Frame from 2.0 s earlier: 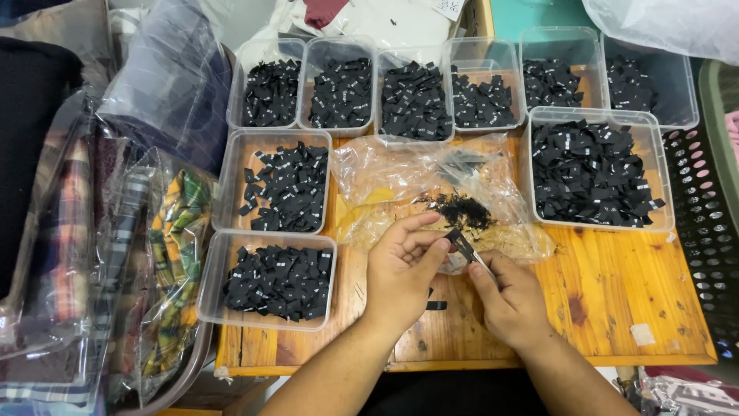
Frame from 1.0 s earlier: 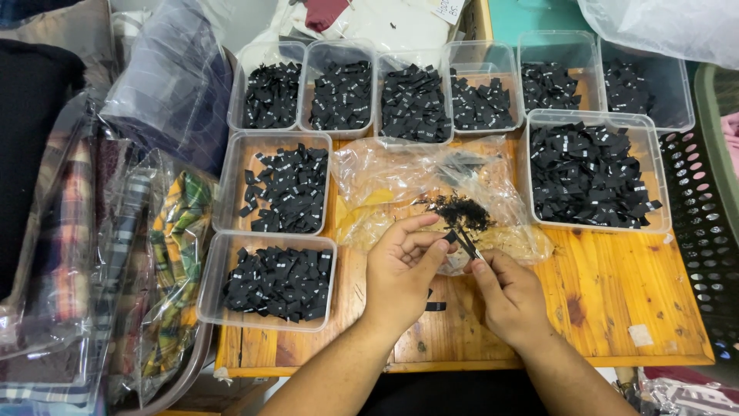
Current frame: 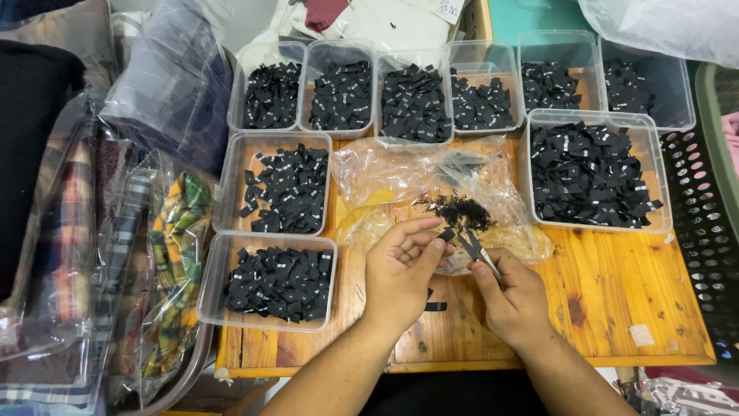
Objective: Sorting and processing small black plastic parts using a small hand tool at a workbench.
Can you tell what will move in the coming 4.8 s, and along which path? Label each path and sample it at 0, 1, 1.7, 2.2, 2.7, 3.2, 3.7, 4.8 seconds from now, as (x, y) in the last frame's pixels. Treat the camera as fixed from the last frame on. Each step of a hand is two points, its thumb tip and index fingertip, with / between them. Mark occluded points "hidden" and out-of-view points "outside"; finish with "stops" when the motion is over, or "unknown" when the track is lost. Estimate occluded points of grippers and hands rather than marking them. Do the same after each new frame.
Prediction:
left hand: (441, 243)/(440, 223) (434, 246)/(442, 228) (443, 248)/(444, 229) (452, 260)/(455, 252) (267, 126)/(275, 120) (269, 114)/(273, 108) (276, 139)/(287, 98) (405, 328)/(422, 278)

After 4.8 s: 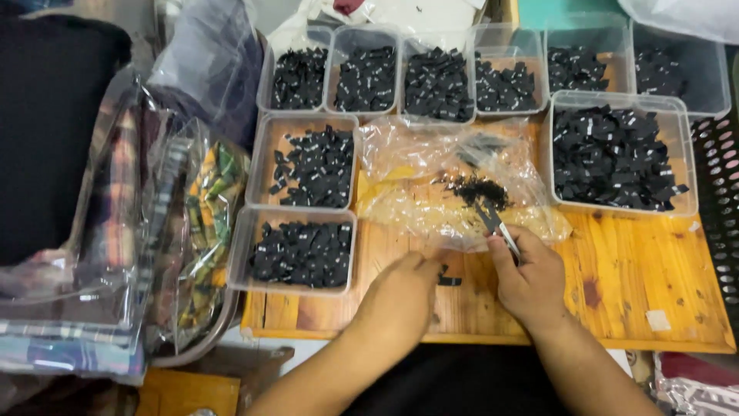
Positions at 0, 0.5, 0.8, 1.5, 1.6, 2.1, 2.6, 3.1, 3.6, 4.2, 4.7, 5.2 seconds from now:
black thread snips: (498, 226) (499, 227) (507, 227) (513, 221) (512, 221) (516, 231) (493, 233) (487, 240) stops
small black label: (443, 270) (444, 269) (454, 261) (469, 211) (471, 211) (477, 219) stops
left hand: (427, 300)/(445, 254) (445, 277)/(443, 268) (448, 266)/(453, 260) (463, 216)/(459, 217) (462, 218)/(457, 217) (471, 225)/(470, 216) (466, 220)/(470, 207) (471, 225)/(472, 218) stops
right hand: (497, 240)/(494, 232) (496, 239)/(494, 236) (507, 233)/(495, 231) (527, 235)/(500, 241) (524, 233)/(498, 239) (506, 237)/(494, 231) (504, 249)/(490, 255) (496, 253)/(482, 254) (495, 252)/(483, 259) (493, 249)/(481, 256) (492, 246)/(481, 256) (498, 246)/(481, 258)

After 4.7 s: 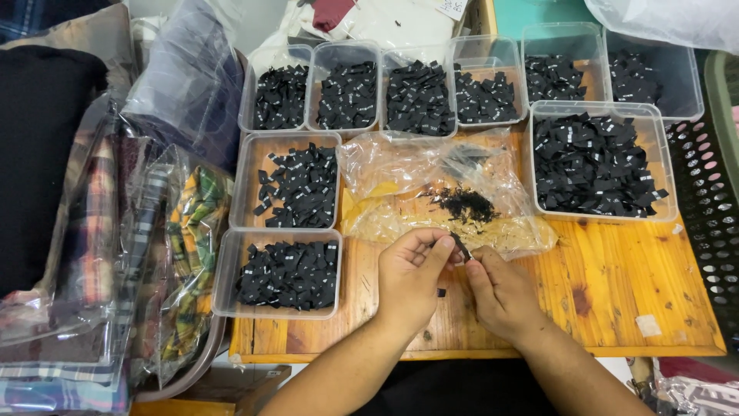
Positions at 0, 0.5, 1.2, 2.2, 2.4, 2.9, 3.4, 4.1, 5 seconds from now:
black thread snips: (464, 251) (466, 250) (465, 253) (476, 240) (476, 240) (477, 242) (489, 257) (488, 253) (493, 244)
small black label: (453, 237) (451, 236) (453, 237) (450, 235) (447, 235) (447, 241) (455, 250) (461, 263) (461, 244)
left hand: (450, 239)/(451, 237) (447, 239)/(450, 237) (449, 240)/(453, 237) (449, 241)/(449, 228) (449, 241)/(447, 227) (451, 243)/(448, 229) (459, 256)/(452, 230) (461, 276)/(464, 230) (455, 249)/(459, 242)
right hand: (473, 261)/(464, 271) (479, 260)/(463, 272) (477, 260)/(465, 270) (489, 257)/(474, 269) (488, 257)/(474, 270) (489, 259)/(470, 272) (472, 264)/(466, 247) (470, 268)/(471, 259) (502, 255)/(480, 256)

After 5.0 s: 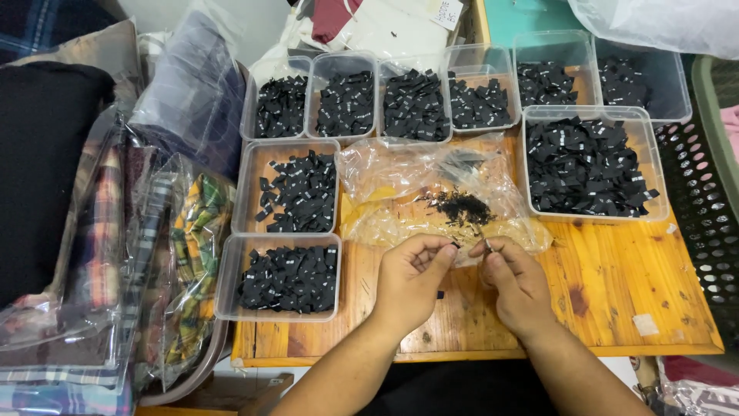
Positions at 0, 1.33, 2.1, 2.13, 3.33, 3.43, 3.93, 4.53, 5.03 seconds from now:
black thread snips: (486, 244) (460, 256) stops
small black label: (455, 244) (437, 238) (439, 239) stops
left hand: (449, 249)/(453, 242) (435, 239)/(439, 236) (436, 241)/(440, 239) (436, 241)/(440, 239) (443, 248)/(447, 246) stops
right hand: (495, 254)/(474, 255) (468, 262)/(462, 270) (469, 262)/(464, 272) (469, 262)/(464, 272) (473, 269)/(466, 271) stops

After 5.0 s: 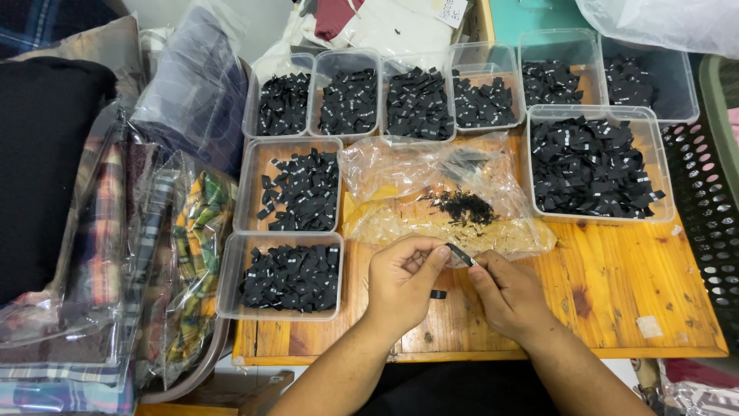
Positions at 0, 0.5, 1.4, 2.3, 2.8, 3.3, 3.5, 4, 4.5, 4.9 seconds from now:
black thread snips: (466, 259) (467, 260) (473, 257) (468, 260) (472, 253) (464, 255) (464, 255) (470, 252) (481, 244) (488, 244)
left hand: (447, 250)/(450, 250) (448, 253)/(454, 254) (447, 253)/(452, 250) (447, 252)/(451, 249) (436, 242)/(442, 241) (438, 242)/(444, 242) (439, 243)/(445, 242) (437, 241)/(443, 240) (421, 243)/(443, 229) (448, 253)/(453, 238)
right hand: (477, 270)/(472, 274) (476, 272)/(471, 276) (480, 269)/(472, 272) (479, 268)/(475, 275) (477, 263)/(469, 266) (473, 266)/(468, 273) (471, 265)/(467, 273) (478, 258)/(470, 267) (493, 255)/(479, 263) (498, 258)/(486, 261)

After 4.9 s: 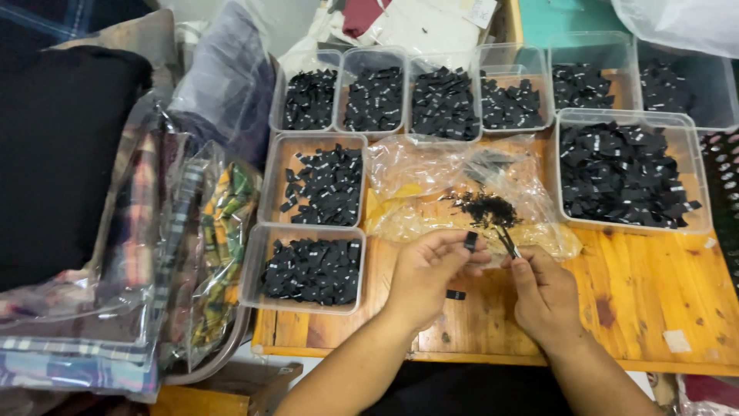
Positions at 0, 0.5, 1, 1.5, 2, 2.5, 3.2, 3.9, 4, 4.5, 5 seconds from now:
black thread snips: (510, 246) (516, 247) (519, 246) (517, 244) (513, 247) (511, 251) (516, 243) (504, 247) (504, 247) (523, 260) (528, 261)
small black label: (470, 242) (477, 252) (479, 249) (477, 249) (450, 139) hidden hidden hidden hidden hidden hidden
small black label: (455, 295) (455, 295) (455, 295) (455, 295) (455, 295) (455, 295) (460, 295) (458, 271) (458, 260) (488, 267) (491, 271)
left hand: (471, 252)/(476, 238) (478, 257)/(486, 250) (478, 258)/(475, 237) (475, 262)/(468, 241) (443, 146)/(440, 127) (440, 116)/(436, 98) (454, 294)/(457, 288) (450, 275)/(456, 258) (452, 266)/(457, 246) (484, 272)/(481, 249) (480, 275)/(487, 259)
right hand: (521, 260)/(508, 264) (525, 261)/(511, 263) (527, 260)/(512, 261) (525, 259)/(509, 261) (519, 262)/(507, 262) (521, 265)/(507, 264) (528, 255)/(503, 254) (513, 261)/(494, 255) (514, 262)/(493, 257) (500, 275)/(499, 265) (504, 271)/(503, 271)

